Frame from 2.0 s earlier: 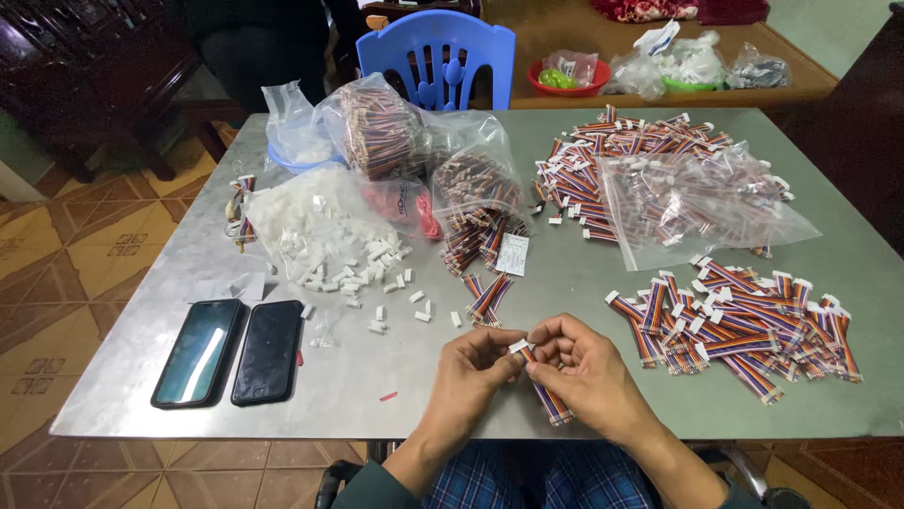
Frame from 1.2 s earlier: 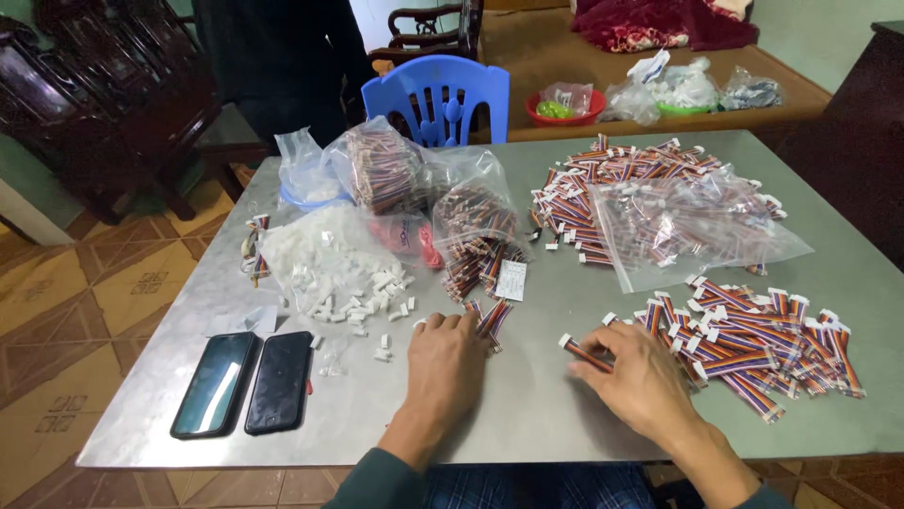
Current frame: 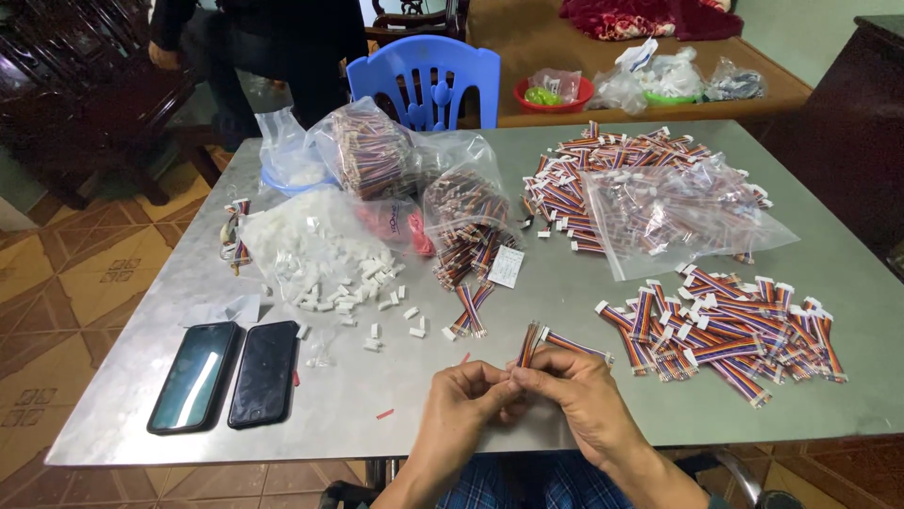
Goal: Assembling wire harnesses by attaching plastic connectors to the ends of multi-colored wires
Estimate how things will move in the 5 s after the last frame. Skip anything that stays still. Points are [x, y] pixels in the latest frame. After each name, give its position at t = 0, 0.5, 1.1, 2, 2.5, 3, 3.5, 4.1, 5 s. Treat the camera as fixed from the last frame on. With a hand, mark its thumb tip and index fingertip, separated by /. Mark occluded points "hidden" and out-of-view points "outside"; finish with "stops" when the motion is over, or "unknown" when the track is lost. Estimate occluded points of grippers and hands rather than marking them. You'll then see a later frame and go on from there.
multi-colored ribbon wire: [528, 349] [528, 361] [524, 414] [513, 375] [527, 354] [532, 355] [533, 363] [539, 367] [530, 378]
white plastic connector: [449, 334] [449, 334] [449, 334] [449, 334] [469, 341] [490, 349] [512, 358] [515, 362] [520, 370]
left hand: [521, 382]/[516, 393] [532, 395]/[527, 403] [516, 376]/[513, 382] [507, 364]/[500, 382] [451, 337]/[452, 331] [448, 339]/[448, 338] [505, 351]/[511, 346] [511, 354]/[517, 350] [511, 371]/[520, 359]
right hand: [514, 372]/[516, 382] [518, 370]/[522, 378] [506, 390]/[529, 408] [511, 379]/[510, 389] [530, 358]/[529, 366] [533, 356]/[533, 367] [529, 364]/[522, 371] [528, 366]/[525, 378] [523, 378]/[528, 390]

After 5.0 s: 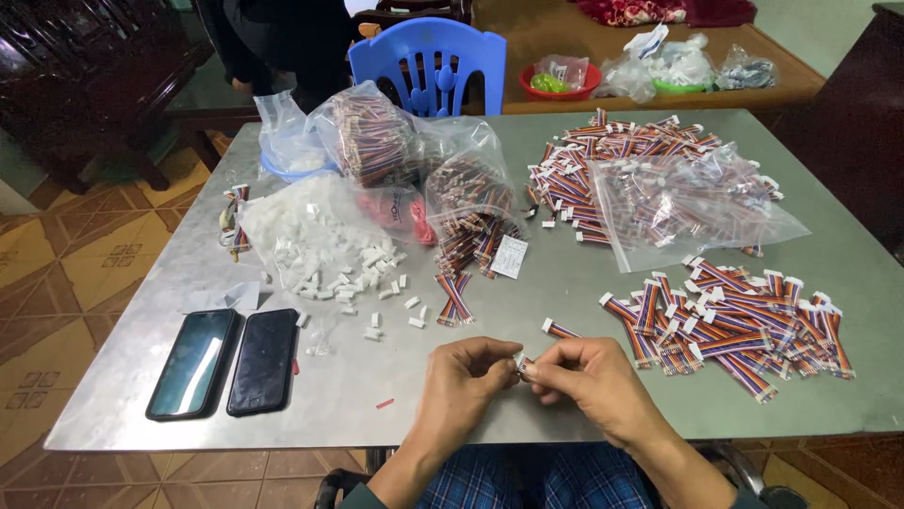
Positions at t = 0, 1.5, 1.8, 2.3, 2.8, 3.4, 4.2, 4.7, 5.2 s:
multi-colored ribbon wire: [533, 370] [531, 365] [530, 368] [538, 364] [534, 362] [545, 381] [553, 367] [564, 369] [560, 355]
multi-colored ribbon wire: [453, 298] [453, 298] [453, 298] [453, 298] [453, 298] [453, 298] [453, 298] [492, 291] [549, 293]
white plastic connector: [523, 362] [518, 358] [520, 362] [517, 351] [521, 348] [522, 354] [526, 339] [532, 337] [533, 332]
left hand: [513, 363]/[523, 351] [511, 359]/[520, 350] [514, 363]/[524, 351] [510, 350]/[518, 340] [519, 351]/[520, 365] [518, 347]/[515, 373] [466, 315]/[469, 292] [448, 287]/[448, 274] [456, 319]/[465, 301]
right hand: [526, 370]/[531, 382] [525, 364]/[526, 377] [526, 366]/[526, 374] [527, 362]/[531, 383] [524, 360]/[515, 375] [528, 355]/[527, 371] [526, 352]/[531, 362] [532, 348]/[532, 359] [540, 340]/[534, 352]

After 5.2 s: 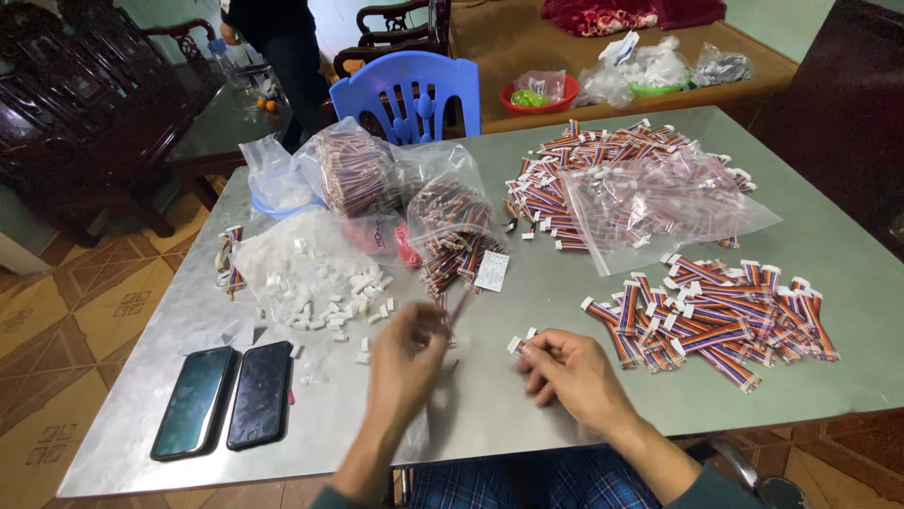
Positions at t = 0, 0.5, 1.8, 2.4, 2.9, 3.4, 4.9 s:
multi-colored ribbon wire: [537, 363] [574, 348] stops
multi-colored ribbon wire: [458, 310] [503, 351] [516, 421] [499, 372] [505, 364] [507, 365] [511, 377]
white plastic connector: [514, 344] [555, 330] stops
white plastic connector: [418, 350] [418, 350] [418, 350] [418, 350] [449, 359] [484, 369] [499, 372]
left hand: [439, 337]/[447, 318] [503, 385]/[475, 367] [506, 383]/[505, 390] [494, 367]/[496, 370] [421, 352]/[415, 352] [491, 370]/[490, 367] [493, 374]/[503, 357]
right hand: [524, 351]/[519, 362] [502, 382]/[500, 389] [499, 403]/[518, 413] [501, 375]/[500, 384] [509, 365]/[508, 375] [506, 367]/[502, 373] [514, 375]/[520, 392]

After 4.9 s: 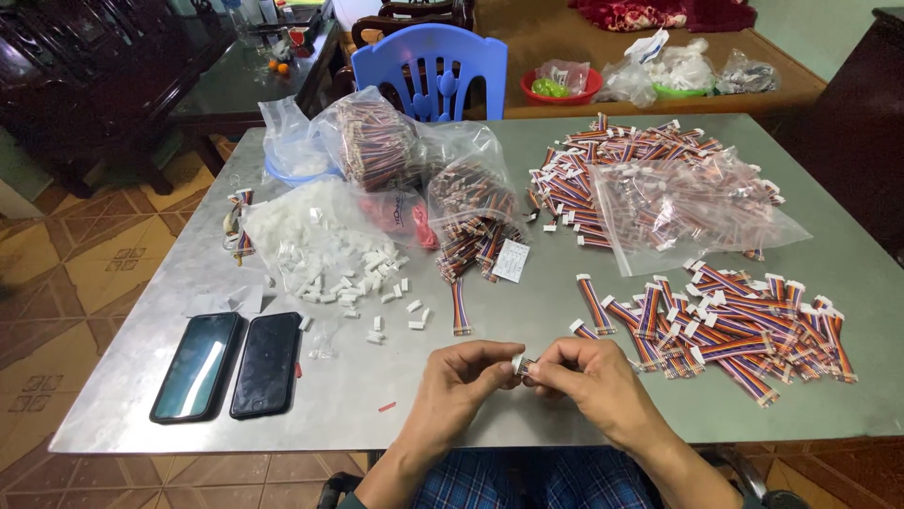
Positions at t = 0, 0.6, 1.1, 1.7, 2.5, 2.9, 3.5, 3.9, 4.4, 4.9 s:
multi-colored ribbon wire: [534, 370] [530, 373] [530, 371] [533, 372] [537, 374] [526, 370] [522, 365] [532, 379] [528, 386] [553, 378]
white plastic connector: [518, 363] [517, 369] [515, 367] [516, 368] [508, 363] [511, 363] [514, 363] [516, 362] [523, 353] [528, 344]
left hand: [513, 366]/[523, 349] [506, 372]/[520, 358] [505, 373]/[520, 359] [511, 371]/[521, 361] [498, 367]/[514, 355] [512, 357]/[515, 372] [508, 353]/[509, 374] [515, 356]/[514, 375] [510, 351]/[511, 374] [447, 342]/[447, 344]
right hand: [532, 368]/[537, 386] [526, 371]/[528, 385] [520, 379]/[537, 393] [522, 379]/[528, 390] [519, 379]/[515, 377] [515, 372]/[508, 388] [512, 369]/[504, 377] [521, 363]/[521, 379] [513, 373]/[517, 384] [530, 356]/[529, 366]

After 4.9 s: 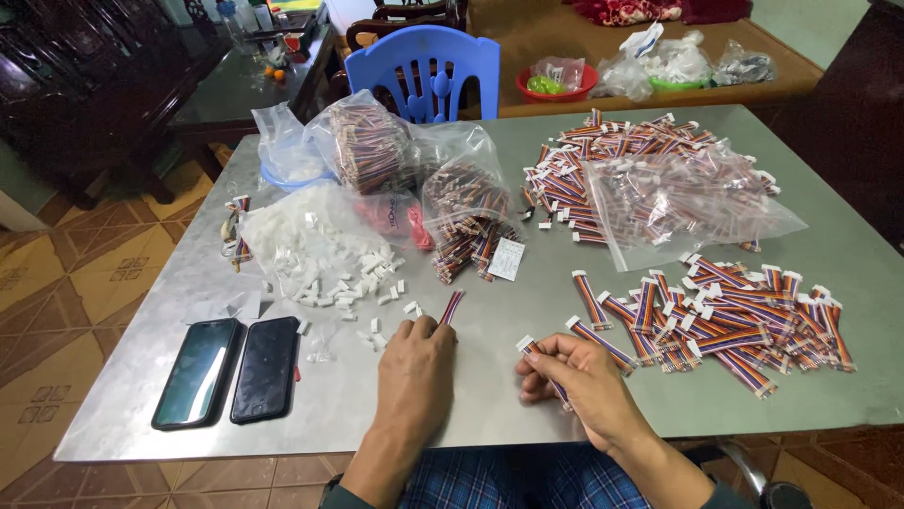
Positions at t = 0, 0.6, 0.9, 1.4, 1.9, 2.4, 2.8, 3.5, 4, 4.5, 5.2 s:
multi-colored ribbon wire: [551, 376] [600, 338] [609, 350] stops
multi-colored ribbon wire: [451, 311] [497, 329] [532, 339] [534, 349] [523, 409] [525, 408] [536, 425] [524, 378] [539, 357] stops
white plastic connector: [525, 344] [578, 321] [581, 329] stops
white plastic connector: hidden hidden [380, 343] [380, 343] [380, 343] [380, 343] [380, 343] [380, 343] [386, 338] [490, 343] [513, 349]
left hand: [446, 343]/[445, 345] [496, 351]/[479, 325] [526, 368]/[505, 340] [529, 380]/[506, 343] [516, 367]/[517, 373] [517, 364]/[516, 372] [525, 382]/[517, 388] [515, 358]/[514, 363] [385, 338]/[386, 340] [497, 344]/[491, 341] [511, 351]/[518, 337]
right hand: [528, 355]/[527, 365] [570, 335]/[581, 310] [522, 362]/[525, 366] [523, 361]/[527, 368] [509, 387]/[527, 402] [509, 383]/[528, 401] [510, 399]/[531, 413] [516, 370]/[512, 381] [532, 352]/[529, 361] [527, 356]/[531, 371] [529, 361]/[526, 371]

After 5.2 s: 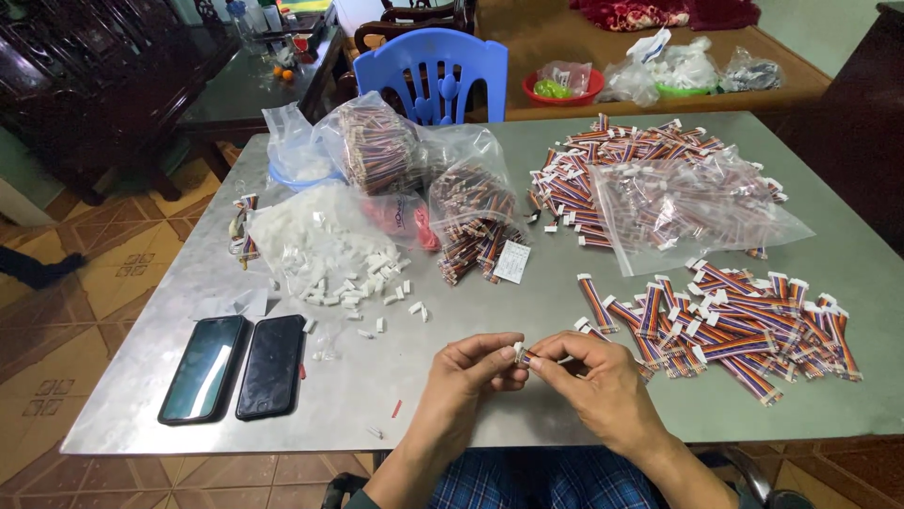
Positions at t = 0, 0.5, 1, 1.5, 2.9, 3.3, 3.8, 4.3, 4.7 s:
white plastic connector: [518, 351] [524, 357] [530, 366] [523, 366] [526, 365] [524, 363] [525, 367] [523, 361] [517, 358]
left hand: [516, 353]/[523, 339] [520, 360]/[528, 348] [521, 370]/[530, 352] [517, 370]/[524, 356] [521, 367]/[528, 357] [520, 366]/[528, 355] [518, 368]/[527, 356] [518, 364]/[526, 354] [515, 351]/[516, 370]
right hand: [534, 363]/[530, 373] [537, 364]/[544, 383] [538, 372]/[546, 386] [533, 375]/[544, 391] [532, 375]/[542, 386] [531, 377]/[538, 386] [532, 372]/[533, 376] [529, 376]/[533, 383] [521, 377]/[527, 383]

